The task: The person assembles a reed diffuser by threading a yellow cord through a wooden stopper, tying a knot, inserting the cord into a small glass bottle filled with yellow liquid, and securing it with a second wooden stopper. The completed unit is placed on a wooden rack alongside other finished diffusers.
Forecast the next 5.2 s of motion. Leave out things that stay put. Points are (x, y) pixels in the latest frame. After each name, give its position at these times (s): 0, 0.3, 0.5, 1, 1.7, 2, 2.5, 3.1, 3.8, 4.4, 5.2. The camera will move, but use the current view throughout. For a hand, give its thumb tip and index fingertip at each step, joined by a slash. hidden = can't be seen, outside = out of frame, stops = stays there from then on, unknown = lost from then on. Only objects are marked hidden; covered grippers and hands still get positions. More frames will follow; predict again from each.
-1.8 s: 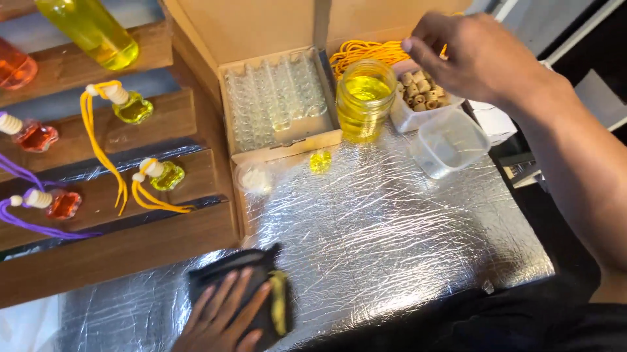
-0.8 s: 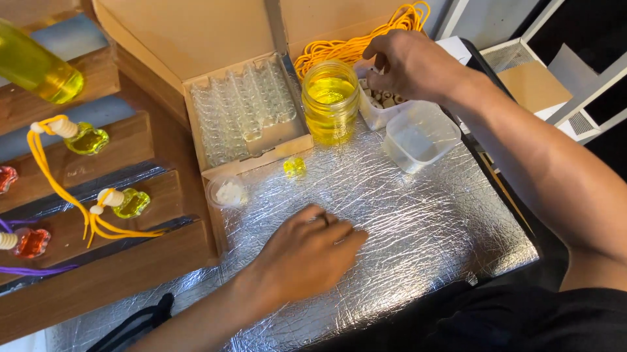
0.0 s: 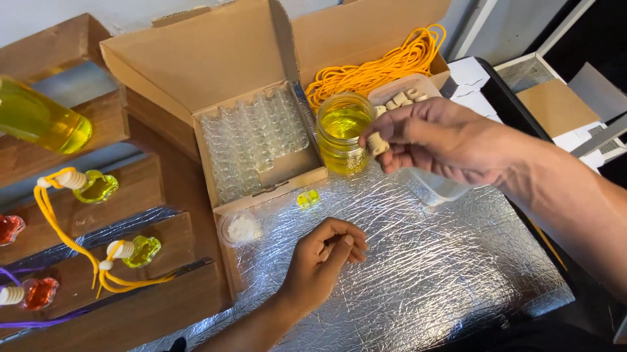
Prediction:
ribbed wooden stopper: (377, 144) (353, 202) (349, 211) (343, 221) (344, 220) (346, 216) (348, 217) hidden hidden hidden hidden
left hand: (352, 240)/(362, 239) (340, 229)/(357, 216) (342, 230)/(356, 222) (341, 230)/(345, 222) (341, 229)/(345, 223) (340, 230)/(346, 219) (336, 225)/(354, 217) (360, 249)/(373, 241) (349, 296)/(362, 302) (358, 303)/(360, 301) (355, 318)/(362, 285)
right hand: (393, 129)/(365, 142) (366, 218)/(343, 198) (354, 226)/(342, 219) (357, 231)/(336, 218) (362, 227)/(337, 212) (362, 223)/(338, 207) (364, 231)/(342, 220) (327, 228)/(313, 212) (290, 214)/(298, 212) (266, 209)/(270, 213) (344, 190)/(342, 191)

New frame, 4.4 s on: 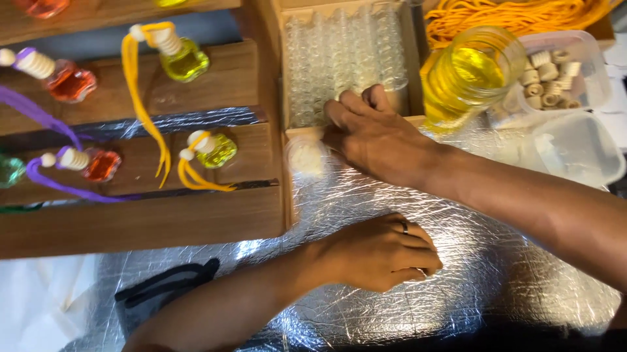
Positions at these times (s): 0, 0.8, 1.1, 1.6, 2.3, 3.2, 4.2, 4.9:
ribbed wooden stopper: hidden hidden hidden (415, 201) (413, 187) (424, 201) (420, 191) (410, 187)
left hand: (425, 273)/(427, 273) (421, 287)/(435, 257) (420, 262)/(424, 248) (414, 195)/(412, 173) (407, 190)/(409, 180) (424, 205)/(434, 188) (417, 193)/(408, 187) (409, 194)/(420, 165)
right hand: (348, 148)/(352, 153) (437, 152)/(434, 152) (421, 155)/(415, 146) (440, 216)/(419, 183) (424, 207)/(413, 202) (502, 29)/(501, 20) unknown

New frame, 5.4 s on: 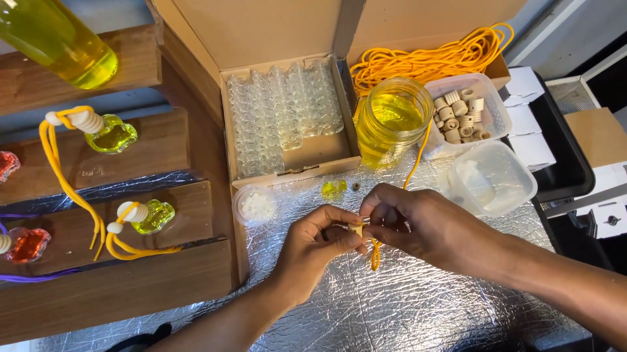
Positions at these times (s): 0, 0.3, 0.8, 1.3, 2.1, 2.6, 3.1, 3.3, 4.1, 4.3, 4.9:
ribbed wooden stopper: (356, 229) (353, 217) (349, 214) (347, 212) (347, 211) (351, 217) (349, 214) (351, 218) stops
yellow cord: (397, 200) (396, 216) (402, 229) (402, 227) (405, 222) (404, 223) (391, 233) (391, 234) (383, 238) stops
left hand: (361, 241)/(359, 224) (347, 226)/(355, 208) (347, 228)/(349, 205) (345, 226)/(346, 203) (344, 223)/(345, 202) (349, 226)/(350, 208) (349, 227)/(345, 207) (351, 232)/(347, 211) stops
right hand: (370, 238)/(364, 226) (370, 226)/(368, 225) (369, 218)/(367, 209) (371, 220)/(363, 208) (368, 219)/(363, 217) (365, 220)/(360, 216) (362, 215)/(355, 202) (361, 218)/(357, 197) (359, 224)/(352, 204) (353, 222)/(348, 205) (355, 221)/(348, 209)

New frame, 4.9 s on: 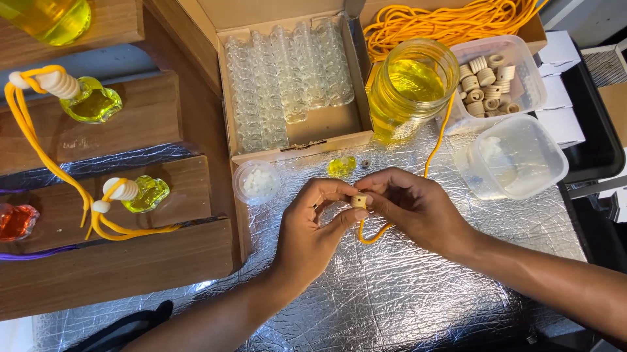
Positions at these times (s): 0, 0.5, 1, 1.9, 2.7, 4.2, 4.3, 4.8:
yellow cord: (390, 224) (393, 222) (392, 223) (391, 224) (389, 225) (379, 206) (378, 204) (381, 197)
left hand: (364, 211)/(353, 195) (364, 211)/(355, 192) (365, 212)/(357, 197) (361, 212)/(355, 196) (347, 197)/(348, 188) (348, 207)/(353, 199) stops
right hand: (364, 203)/(356, 189) (367, 197)/(361, 188) (364, 202)/(358, 197) (369, 199)/(361, 193) (368, 201)/(368, 186) (367, 208)/(359, 193) (367, 208)/(359, 192) (369, 202)/(364, 183)

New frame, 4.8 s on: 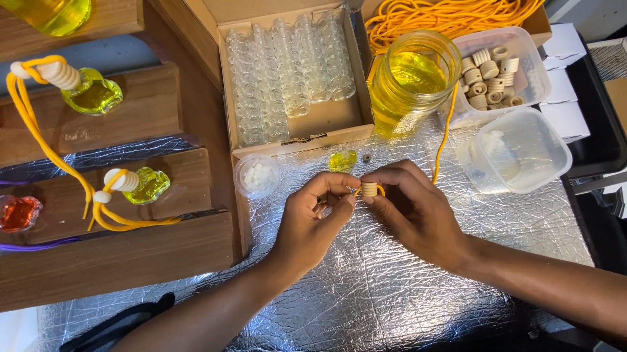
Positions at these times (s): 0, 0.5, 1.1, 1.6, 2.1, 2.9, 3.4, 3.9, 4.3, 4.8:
yellow cord: (382, 192) (381, 194) (389, 194) (389, 192) (390, 189) stops

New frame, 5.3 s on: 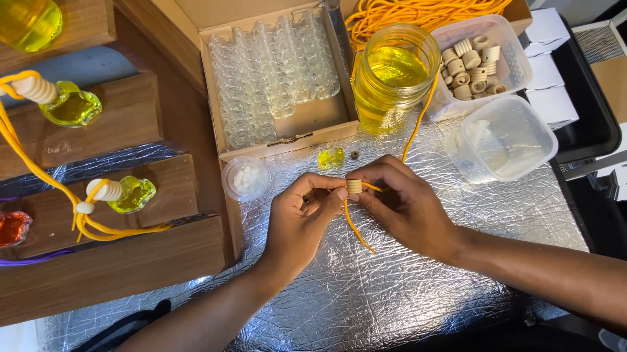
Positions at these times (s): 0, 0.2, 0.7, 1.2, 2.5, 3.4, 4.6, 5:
ribbed wooden stopper: (355, 186) (359, 182) (357, 180) (366, 173) (365, 180) (341, 199) (366, 144) (369, 134)
yellow cord: (373, 188) (376, 183) (376, 183) (382, 174) (379, 176) (359, 195) (371, 194) (370, 191)
left hand: (344, 194)/(346, 184) (343, 200)/(346, 182) (347, 197)/(349, 178) (353, 208)/(356, 174) (348, 212)/(355, 181) (329, 195)/(348, 170) (368, 237)/(366, 223) (362, 223)/(383, 224)
right hand: (354, 195)/(350, 178) (357, 190)/(353, 173) (357, 191)/(354, 175) (362, 183)/(359, 166) (363, 186)/(357, 170) (343, 210)/(336, 185) (370, 154)/(360, 139) (376, 143)/(367, 131)

